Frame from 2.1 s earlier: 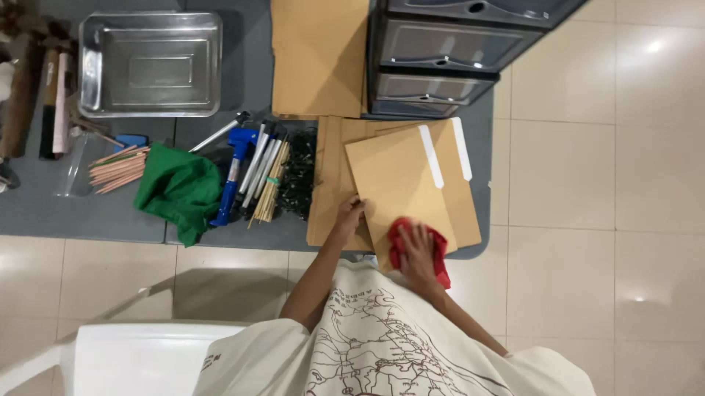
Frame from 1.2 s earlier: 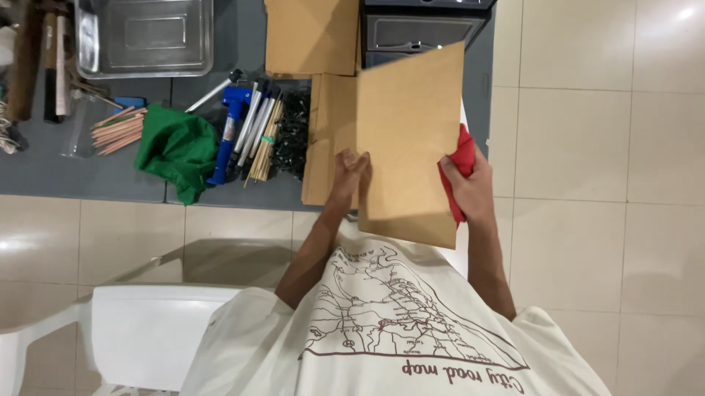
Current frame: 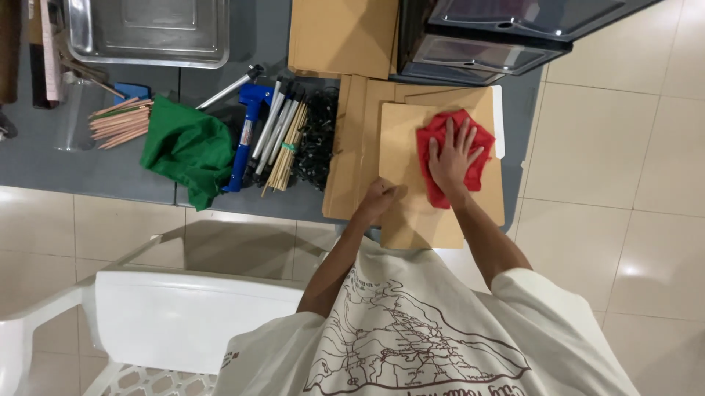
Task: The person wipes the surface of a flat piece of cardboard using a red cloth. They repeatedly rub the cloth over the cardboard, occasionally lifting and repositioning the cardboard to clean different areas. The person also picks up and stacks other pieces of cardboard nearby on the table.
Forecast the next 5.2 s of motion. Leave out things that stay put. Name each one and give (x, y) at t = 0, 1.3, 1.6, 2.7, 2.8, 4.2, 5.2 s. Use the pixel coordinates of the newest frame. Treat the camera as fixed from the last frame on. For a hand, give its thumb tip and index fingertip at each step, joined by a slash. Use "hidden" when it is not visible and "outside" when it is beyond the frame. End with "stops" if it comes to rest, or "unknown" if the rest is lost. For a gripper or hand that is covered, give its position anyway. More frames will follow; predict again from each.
red cloth: (454, 154) (405, 222) (433, 243) (459, 231) (459, 231) (429, 190) (431, 186)
tan cardboard folder: (423, 176) (420, 182) (413, 186) (381, 179) (370, 178) (331, 36) (349, 22)
left hand: (397, 188)/(393, 190) (379, 178)/(390, 185) (382, 187)/(384, 194) (348, 192)/(353, 193) (334, 195)/(340, 194) (295, 41)/(289, 32) (311, 31)/(298, 15)
right hand: (430, 140)/(448, 120) (384, 227)/(380, 204) (419, 245)/(408, 224) (447, 218)/(459, 200) (446, 215)/(459, 198) (415, 175)/(433, 157) (417, 173)/(435, 157)

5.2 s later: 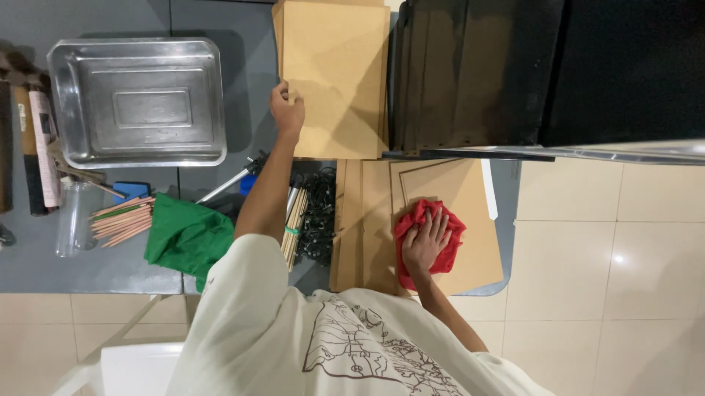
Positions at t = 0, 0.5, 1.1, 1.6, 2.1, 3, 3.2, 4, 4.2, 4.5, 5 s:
red cloth: (428, 240) (432, 241) (435, 291) (446, 288) (447, 252) (447, 246) (431, 210) (447, 274) (437, 281) (452, 315) (474, 301)
tan cardboard folder: (335, 81) (332, 118) stops
tan cardboard folder: (452, 220) (452, 220) (443, 240) (432, 257) (425, 246) (423, 247) (429, 251) (426, 248) (443, 269) (450, 268) (424, 271)
left hand: (299, 97)/(285, 83) (374, 218)/(372, 207) (390, 256)/(388, 250) (386, 254)/(386, 245) (386, 248)/(386, 236) (385, 250)/(383, 237) (382, 247)/(385, 238) (387, 251)/(388, 245) (395, 253)/(406, 254) (426, 277)/(436, 269) (383, 259)/(380, 261)
right hand: (414, 228)/(430, 211) (417, 227)/(433, 210) (445, 268)/(462, 250) (464, 273)/(468, 257) (432, 247)/(443, 226) (433, 241)/(443, 220) (418, 207)/(427, 187) (441, 264)/(444, 246) (440, 266)/(438, 248) (448, 301)/(455, 270) (474, 279)/(481, 267)

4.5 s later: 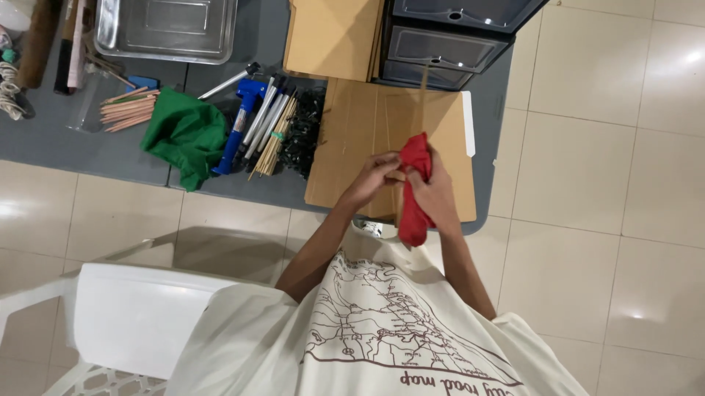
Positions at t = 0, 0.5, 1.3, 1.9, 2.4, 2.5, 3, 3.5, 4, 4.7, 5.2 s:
red cloth: (415, 187) (445, 203) (434, 167) (387, 211) (412, 153) (396, 155) (408, 204) (382, 193) (392, 172) (376, 170) (377, 173)
tan cardboard folder: (419, 134) (401, 174) (404, 178) (399, 174) (402, 181) (397, 184) (396, 179) (391, 177) (313, 109) (326, 8) (352, 4)
left hand: (397, 155)/(409, 156) (366, 172)/(363, 175) (373, 180)/(369, 184) (356, 171)/(368, 174) (360, 172)/(368, 171) (349, 170)/(360, 165) (365, 175)/(372, 174) (363, 179)/(367, 174) (285, 115)/(290, 128) (296, 4)/(296, 18) (312, 9)/outside
right hand: (412, 166)/(424, 143) (447, 178)/(457, 170) (426, 155)/(440, 135) (381, 213)/(377, 185) (413, 135)/(426, 118) (393, 138)/(409, 122) (404, 208)/(393, 186) (371, 201)/(369, 173) (375, 172)/(388, 145) (368, 167)/(386, 141) (370, 171)/(390, 146)

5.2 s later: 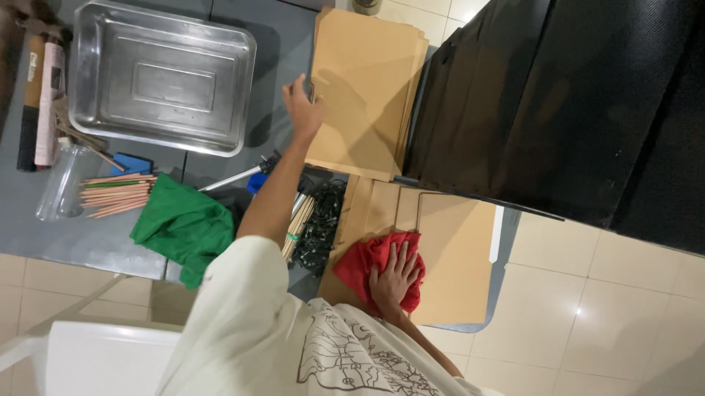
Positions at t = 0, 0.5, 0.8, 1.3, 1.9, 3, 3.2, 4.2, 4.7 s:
red cloth: (381, 271) (390, 266) (394, 289) (377, 329) (496, 288) (425, 237) (411, 215) (397, 212) (413, 253)
tan cardboard folder: (362, 97) (345, 126) stops
tan cardboard folder: (452, 260) (452, 260) (452, 260) (414, 255) (403, 247) (400, 240) (402, 243) (409, 252) (403, 250)
left hand: (319, 97)/(303, 76) (373, 235)/(374, 232) (370, 256)/(370, 250) (372, 258)/(368, 249) (368, 253)/(369, 247) stops
right hand: (373, 267)/(395, 243) (377, 266)/(396, 241) (415, 269)/(435, 248) (388, 303)/(401, 273) (467, 292)/(479, 282) (410, 232)/(420, 214) (393, 210)/(401, 194) (375, 220)/(375, 203) (392, 252)/(400, 234)

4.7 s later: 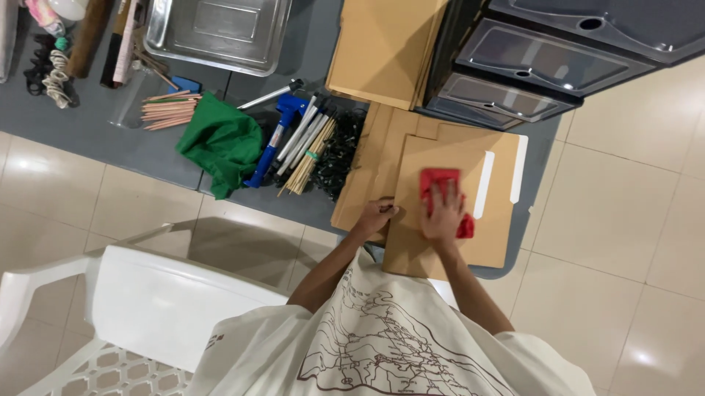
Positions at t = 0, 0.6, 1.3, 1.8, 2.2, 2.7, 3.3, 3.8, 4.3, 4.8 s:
red cloth: (445, 201) (446, 158) (443, 163) (430, 155) (429, 192) (418, 209) (455, 225) (420, 246) (412, 234) (464, 217)
tan cardboard folder: (436, 209) (438, 212) (439, 211) (442, 209) (444, 212) (444, 212) (435, 201) (434, 200) (428, 193) (430, 194)
left hand: (397, 208)/(399, 203) (397, 211)/(396, 203) (398, 209)/(401, 202) (400, 208)/(400, 202) (401, 214)/(401, 204) (389, 193)/(395, 203) (395, 203)/(397, 205) stops
right hand: (424, 199)/(434, 182) (431, 152)/(441, 133) (424, 160)/(431, 140) (407, 161)/(408, 139) (409, 201)/(409, 182) (399, 219)/(403, 198) (434, 219)/(449, 203) (403, 266)/(403, 244) (391, 251)/(397, 226) (445, 209)/(463, 194)

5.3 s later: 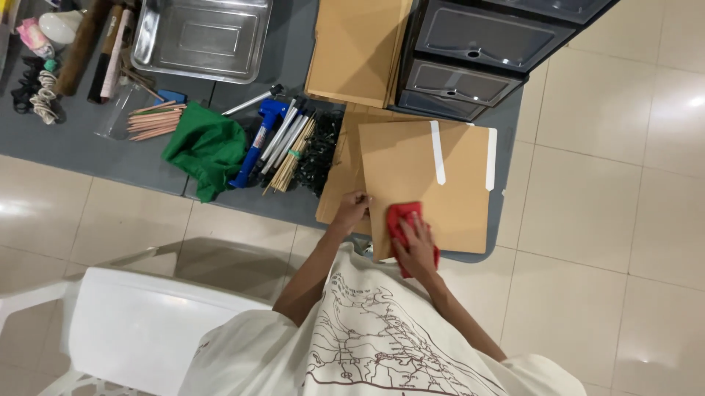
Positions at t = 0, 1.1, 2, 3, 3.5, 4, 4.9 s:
red cloth: (411, 236) (448, 229) (454, 206) (444, 220) (407, 225) (424, 227) (421, 180)
tan cardboard folder: (405, 188) (415, 194) (406, 188) (410, 189) (411, 189) (411, 192) (420, 200)
left hand: (371, 195)/(372, 199) (415, 221)/(420, 209) (366, 201)/(370, 202) (370, 206)/(374, 204) (372, 207)/(376, 200) (374, 212)/(377, 201) (382, 226)/(386, 212)
right hand: (391, 241)/(396, 218) (463, 200)/(443, 190) (450, 202)/(467, 191) (422, 217)/(437, 202) (394, 232)/(398, 212) (407, 233)/(416, 215) (399, 185)/(407, 164)

